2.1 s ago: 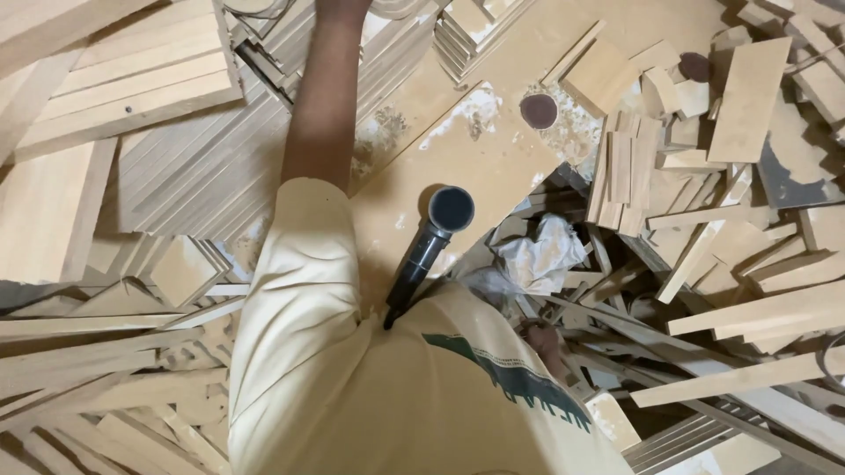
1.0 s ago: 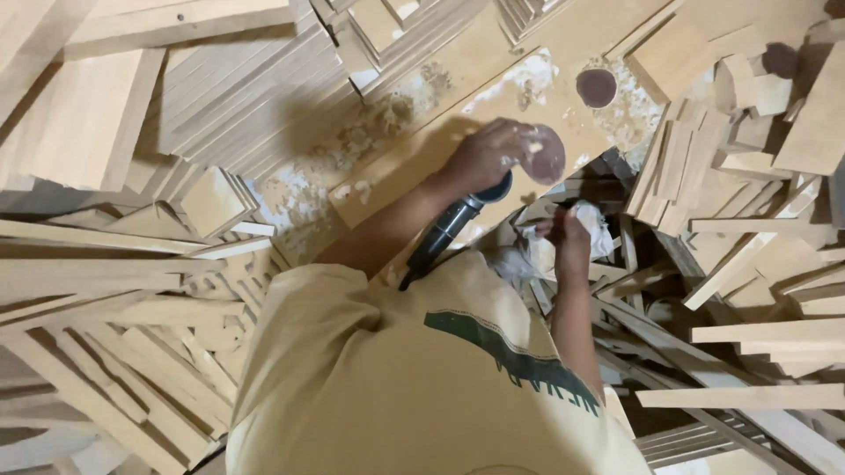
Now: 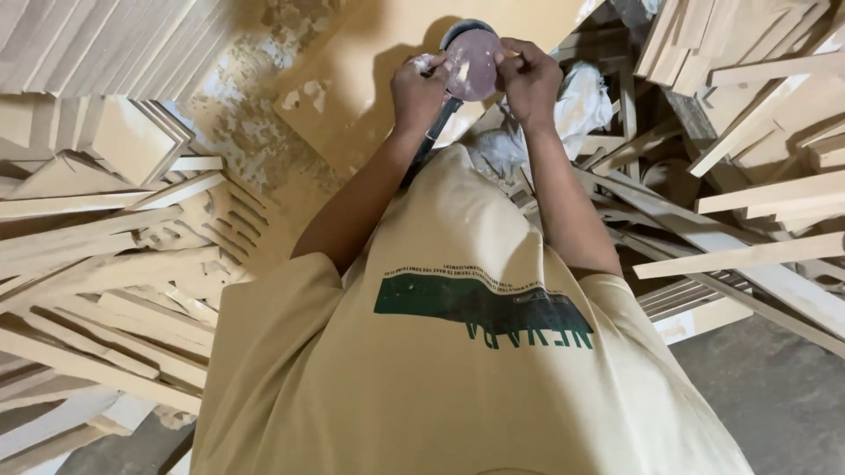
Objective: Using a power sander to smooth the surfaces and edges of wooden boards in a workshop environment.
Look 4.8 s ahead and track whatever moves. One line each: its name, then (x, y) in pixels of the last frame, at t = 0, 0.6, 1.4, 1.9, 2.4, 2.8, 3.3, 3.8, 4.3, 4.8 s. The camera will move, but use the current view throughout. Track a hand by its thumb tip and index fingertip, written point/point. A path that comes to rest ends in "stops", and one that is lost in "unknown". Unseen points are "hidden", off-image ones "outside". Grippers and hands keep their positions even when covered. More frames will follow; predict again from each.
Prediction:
black angle grinder sander with yellow pad: (444, 111) (444, 111) (435, 101) (422, 94) (483, 105) (490, 118) (531, 104) outside outside outside
maroon sanding disc: (473, 65) (467, 55) (468, 56) (465, 50) (461, 44) (459, 40) (464, 1) (743, 56) (688, 174) (637, 193)
left hand: (444, 65)/(449, 55) (437, 59)/(439, 52) (434, 59)/(433, 51) (437, 146)/(413, 119) (442, 135)/(413, 95) (447, 148)/(417, 119) (472, 143)/(446, 117) (642, 219)/(632, 171) (552, 280)/(560, 251) (505, 294)/(515, 260)
right hand: (499, 55)/(500, 45) (488, 43)/(492, 33) outside (418, 38)/outside (436, 6)/outside (482, 15)/outside (499, 102)/(481, 105) (681, 137)/(650, 109) (657, 241)/(628, 209) (614, 275)/(591, 228)

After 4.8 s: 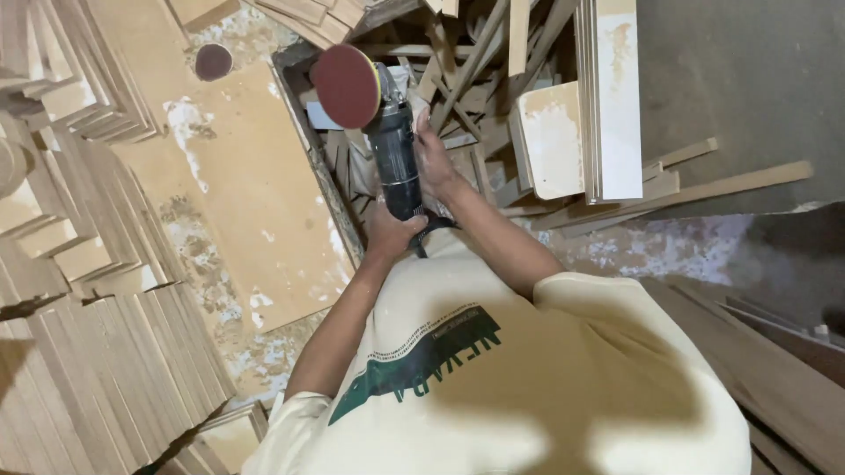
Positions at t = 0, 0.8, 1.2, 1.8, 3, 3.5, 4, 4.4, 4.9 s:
black angle grinder sander with yellow pad: (391, 140) (398, 150) (401, 141) (384, 157) (329, 244) (311, 205) (306, 166) (326, 256) (327, 234)
maroon sanding disc: (346, 86) (341, 94) (355, 89) (335, 105) hidden hidden hidden hidden hidden
bundle of wooden strips: hidden hidden hidden (76, 439) (305, 264) (303, 258) (304, 250) (304, 262) (308, 252)
left hand: (427, 215)/(405, 196) (299, 259)/(289, 247) outside (79, 383)/(48, 410) (327, 301)/(298, 302) stops
right hand: (421, 115)/(380, 126) (397, 156)/(370, 150) (403, 141)/(385, 138) (388, 157)/(374, 155) (350, 253)/(326, 231) (331, 223)/(310, 200) (326, 193)/(308, 163) (352, 257)/(328, 242) (355, 236)/(324, 218)

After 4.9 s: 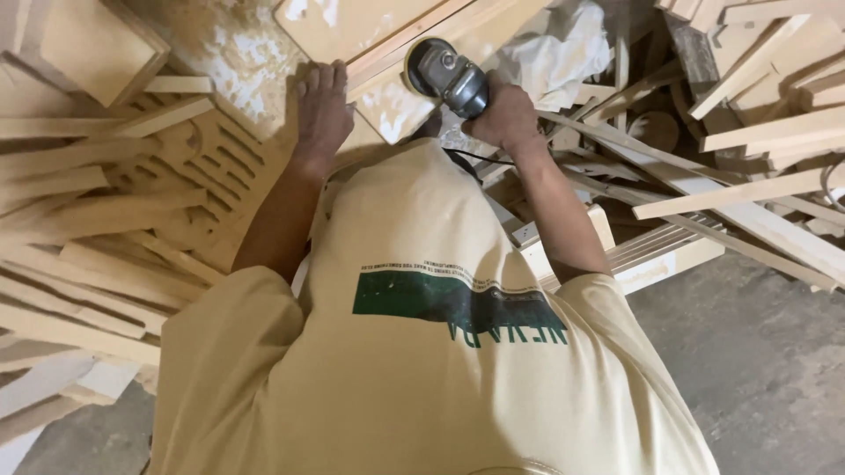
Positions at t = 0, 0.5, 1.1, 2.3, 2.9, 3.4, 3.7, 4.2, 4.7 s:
black angle grinder sander with yellow pad: (465, 88) (524, 62) (571, 118) (475, 74) (472, 82) (476, 91) (535, 51) (559, 105) (562, 108)
bundle of wooden strips: (409, 44) (418, 38) (437, 16) (409, 50) (402, 54) (403, 52) (409, 43) (393, 21) (381, 4)
left hand: (354, 103)/(340, 63) (353, 102)/(337, 60) (376, 78)/(384, 31) (372, 79)/(357, 38) (369, 86)/(357, 46) (370, 86)/(357, 46) (372, 87)/(359, 43) (356, 46)/(351, 30) (357, 39)/outside
right hand: (476, 131)/(482, 75) (514, 98)/(538, 59) (549, 122)/(556, 116) (472, 113)/(496, 63) (478, 123)/(490, 68) (476, 125)/(492, 86) (518, 92)/(543, 47) (538, 113)/(548, 106) (540, 120)/(548, 114)

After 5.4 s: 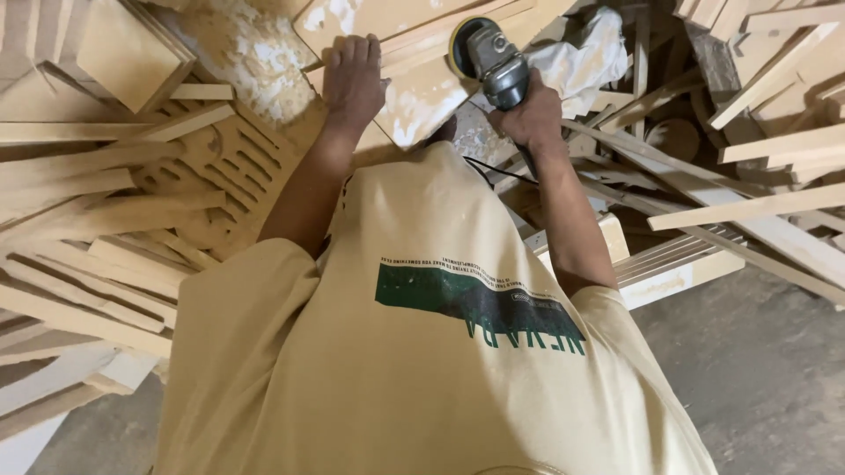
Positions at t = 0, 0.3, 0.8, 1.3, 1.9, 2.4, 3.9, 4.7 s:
black angle grinder sander with yellow pad: (504, 79) (480, 74) (467, 73) (489, 81) (514, 77) (600, 71) (483, 89) (531, 86)
bundle of wooden strips: (417, 47) (416, 48) (413, 50) (419, 46) (422, 46) (426, 30) (418, 58) (421, 59)
right hand: (492, 115)/(518, 79) (484, 116)/(496, 67) (480, 117)/(483, 69) (493, 122)/(503, 74) (512, 119)/(533, 77) (570, 95)/(583, 80) (480, 128)/(501, 77) (520, 133)/(532, 87)

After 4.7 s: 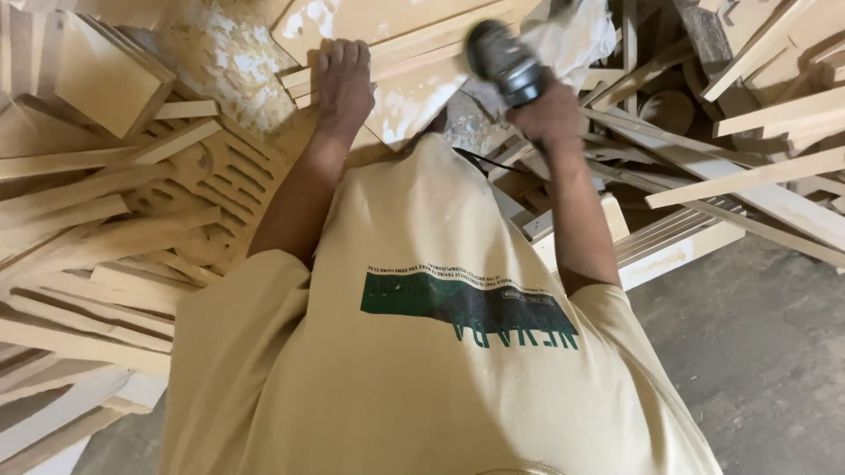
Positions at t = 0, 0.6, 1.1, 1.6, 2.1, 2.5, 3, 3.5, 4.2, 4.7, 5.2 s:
black angle grinder sander with yellow pad: (518, 77) (508, 64) (494, 101) (577, 113) (571, 135) (572, 138) (569, 136) (562, 123) (456, 69) (525, 44) (531, 60)
bundle of wooden strips: (403, 55) (402, 54) (411, 51) (415, 36) (404, 21) outside outside (396, 9) (387, 35) (399, 40) (398, 44)
left hand: (374, 83)/(360, 45) (375, 85)/(358, 47) (376, 85)/(358, 45) (372, 65)/(357, 42) (363, 51)/(348, 26) (341, 12)/outside (347, 4)/outside (380, 64)/outside (362, 74)/(346, 14) (361, 77)/(352, 18) (361, 76)/(354, 18)
right hand: (509, 125)/(518, 77) (502, 115)/(523, 54) (493, 136)/(510, 99) (552, 127)/(561, 120) (551, 143)/(559, 137) (550, 147)/(558, 138) (549, 147)/(560, 137) (540, 140)/(551, 128) (455, 108)/(470, 65) (505, 82)/(530, 39) (507, 101)/(530, 60)

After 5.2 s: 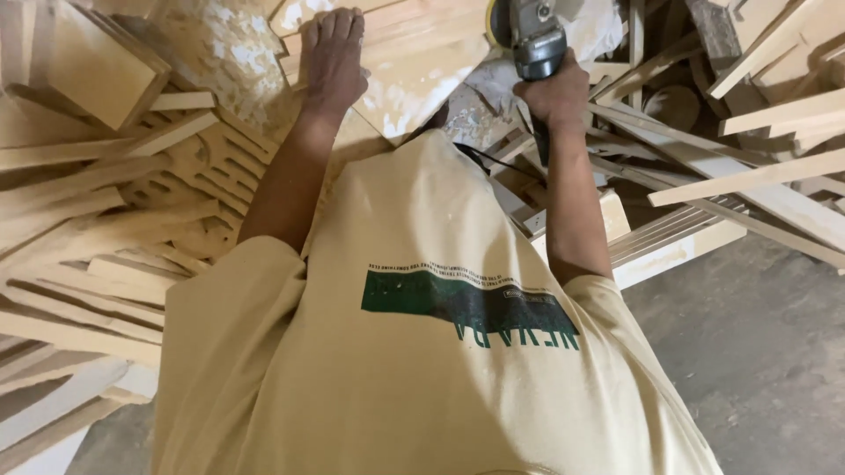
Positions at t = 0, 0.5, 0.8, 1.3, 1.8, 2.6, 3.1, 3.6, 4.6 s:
black angle grinder sander with yellow pad: (539, 51) (541, 53) (465, 82) (471, 73) (573, 22) (593, 132) (589, 128) (505, 77) (467, 79)
bundle of wooden strips: (401, 34) (403, 32) (400, 27) (401, 27) (407, 24) (431, 7) (420, 20) (411, 32) (407, 37)
left hand: (363, 67)/(356, 7) (362, 68)/(358, 9) (367, 69)/(358, 8) (364, 67)/(356, 7) (367, 69)/(356, 7) outside unknown
right hand: (512, 94)/(537, 52) (519, 96)/(542, 55) (477, 118)/(490, 75) (474, 106)/(489, 59) (543, 65)/(569, 35) (572, 137)/(579, 131) (559, 131)/(572, 128) (487, 112)/(512, 74) (473, 121)/(485, 72)

